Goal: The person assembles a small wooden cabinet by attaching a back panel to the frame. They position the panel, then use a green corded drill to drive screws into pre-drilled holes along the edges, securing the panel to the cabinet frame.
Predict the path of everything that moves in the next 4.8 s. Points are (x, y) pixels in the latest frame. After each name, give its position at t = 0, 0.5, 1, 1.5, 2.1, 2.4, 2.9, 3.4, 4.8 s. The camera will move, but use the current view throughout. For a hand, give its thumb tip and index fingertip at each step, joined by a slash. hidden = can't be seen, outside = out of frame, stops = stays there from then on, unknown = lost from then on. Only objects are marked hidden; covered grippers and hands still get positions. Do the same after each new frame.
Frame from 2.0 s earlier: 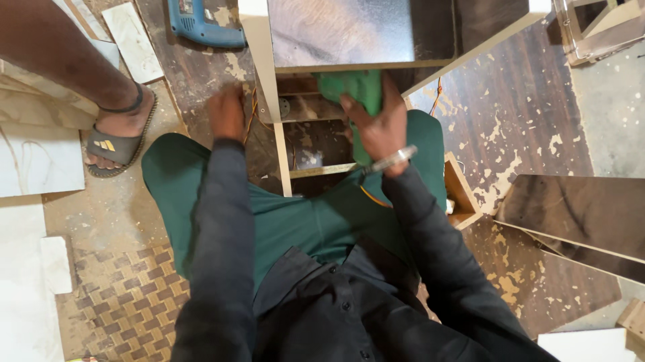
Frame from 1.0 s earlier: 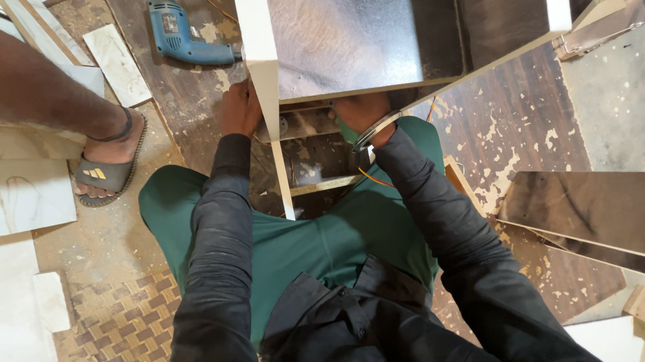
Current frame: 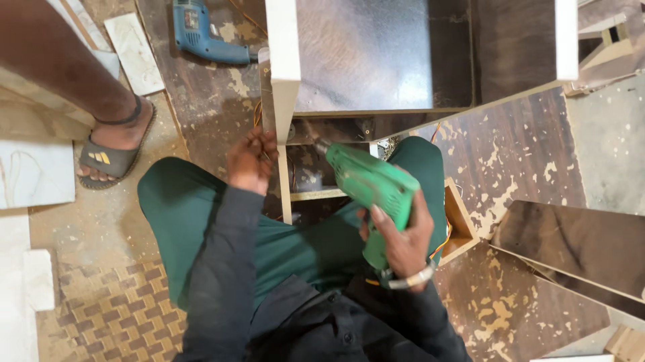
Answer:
green corded drill: (377, 189) (406, 219) (409, 230) (410, 229) (412, 212) (400, 202) (370, 127) (355, 130) (376, 125)
small metal screw: hidden hidden (323, 174) (327, 180) (333, 153) (321, 147) hidden hidden hidden
left hand: (252, 136)/(258, 128) (298, 151)/(290, 174) (309, 154)/(295, 176) (315, 163)/(295, 181) (295, 144)/(308, 162) (308, 133)/(318, 139) (260, 149)/(269, 153) (261, 87)/(266, 72) (322, 68)/(316, 61)
right hand: (374, 204)/(392, 170) (408, 243)/(423, 200) (418, 256)/(427, 211) (421, 255)/(427, 208) (421, 236)/(422, 207) (407, 222)/(418, 186) (360, 127)/(373, 113) (345, 99)/(353, 90) (366, 130)/(388, 106)

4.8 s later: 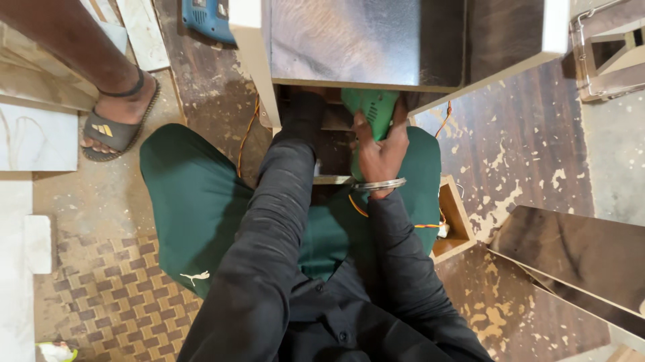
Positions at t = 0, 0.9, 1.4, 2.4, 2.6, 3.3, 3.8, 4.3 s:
green corded drill: (371, 111) (374, 117) (377, 116) (353, 115) (358, 114) (366, 101) (377, 143) (393, 155)
left hand: (326, 53)/(321, 47) (322, 68)/(317, 49) (325, 74)/(323, 53) (327, 62)/(318, 41) (323, 63)/(311, 44) (331, 65)/(321, 54) (328, 28)/(320, 22) (330, 52)/(332, 55)
right hand: (360, 115)/(385, 92) (364, 124)/(384, 108) (368, 121)/(384, 102) (345, 76)/(346, 77) (349, 78)/(349, 79) (356, 93)/(369, 84) (372, 156)/(397, 134) (388, 170)/(409, 147)

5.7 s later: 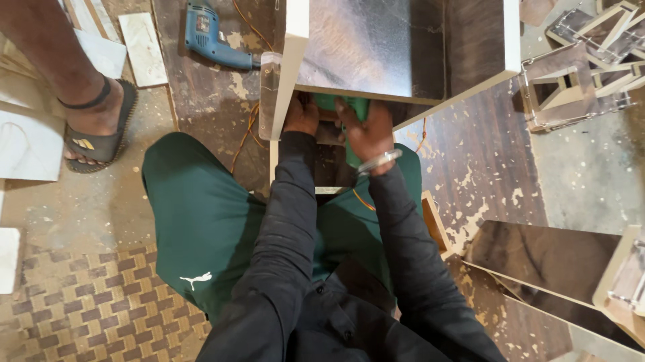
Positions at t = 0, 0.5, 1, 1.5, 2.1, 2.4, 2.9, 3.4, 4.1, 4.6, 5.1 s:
green corded drill: (348, 109) (352, 126) (355, 120) hidden hidden hidden hidden (387, 167) (391, 180) (397, 181) (393, 161)
left hand: (312, 86)/(303, 74) (311, 80)/(297, 62) (325, 119)/(321, 112) (260, 57)/(262, 68) (270, 69)/(274, 70) (272, 68)/(274, 59) (246, 78)/(261, 79) (308, 133)/(319, 137) (309, 117)/(330, 127) (317, 118)/(334, 133) (337, 99)/(343, 103)
right hand: (338, 104)/(340, 104) (339, 88)/(339, 86) (337, 83)/(340, 69) (351, 84)/(353, 72) (363, 102)/(364, 90) (364, 102)/(365, 89) (337, 107)/(339, 93) (384, 183)/(397, 158) (389, 197)/(407, 167) (397, 197)/(405, 175) (386, 182)/(414, 152)

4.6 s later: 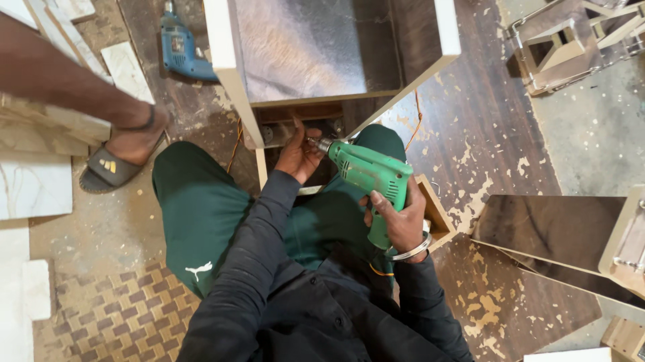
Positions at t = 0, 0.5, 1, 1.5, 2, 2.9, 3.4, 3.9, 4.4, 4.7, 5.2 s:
green corded drill: (373, 175) (366, 156) (362, 128) (349, 119) hidden hidden hidden hidden hidden hidden hidden
left hand: (296, 120)/(315, 132) (314, 98)/(320, 101) (322, 75)/(329, 69) (327, 92)/(321, 72) (322, 88)/(316, 68) (311, 78)/(306, 58) (307, 76)/(302, 58) (308, 80)/(304, 62) (309, 82)/(306, 64) (311, 89)/(309, 71) (311, 118)/(312, 100)
right hand: (373, 191)/(381, 167) (360, 178)/(386, 144) (349, 143)/(381, 117) (334, 129)/(365, 106) (351, 90)/(348, 80) (343, 64)/(349, 39) (355, 67)/(363, 43) (361, 76)/(369, 52) (359, 75)/(370, 52) (366, 81)/(376, 60) (369, 117)/(377, 99)

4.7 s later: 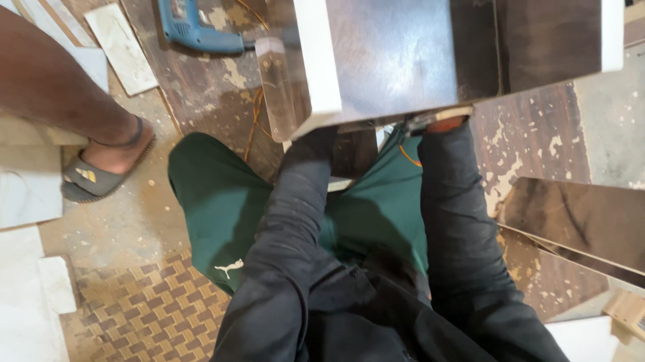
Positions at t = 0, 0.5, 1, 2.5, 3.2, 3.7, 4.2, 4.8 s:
green corded drill: hidden hidden hidden (414, 174) (421, 197) (434, 204) (421, 129) (422, 103)
left hand: (342, 64)/(339, 41) (339, 96)/(340, 75) (331, 113)/(333, 92) (337, 105)/(344, 97) (345, 131)/(353, 136) (354, 132)/(361, 142) (362, 80)/(365, 91) (351, 45)/(351, 55)
right hand: (411, 58)/(426, 31) (408, 98)/(421, 77) (405, 100)/(416, 80) (409, 207)/(436, 161) (419, 234)/(442, 190) (434, 243)/(453, 198) (419, 164)/(451, 112) (402, 103)/(401, 105)

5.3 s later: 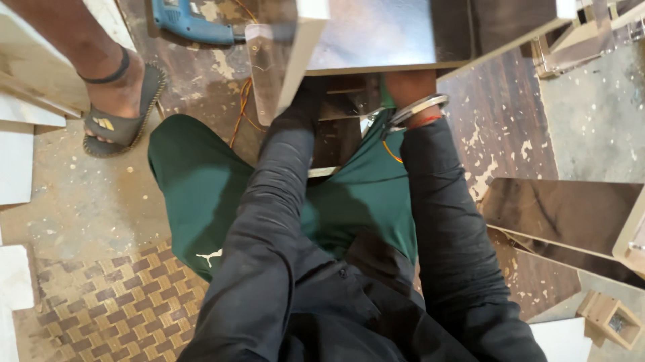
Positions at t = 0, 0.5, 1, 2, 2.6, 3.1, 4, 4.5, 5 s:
green corded drill: (387, 96) (392, 95) (392, 101) hidden hidden hidden (376, 95) (375, 168) (370, 172)
left hand: (333, 31)/(332, 39) (330, 34)/(330, 40) (327, 40)/(328, 44) (318, 94)/(319, 91) (313, 99)/(315, 93) (317, 134)/(323, 125) (291, 133)/(295, 127) (288, 131)/(291, 127) (280, 130)/(285, 128)
right hand: (385, 50)/(384, 34) (387, 48)/(392, 32) (388, 59)/(396, 42) (379, 75)/(384, 57) (362, 78)/(365, 64) (354, 73)/(355, 65) (367, 107)/(389, 79) (376, 199)/(384, 165) (373, 202)/(379, 170)

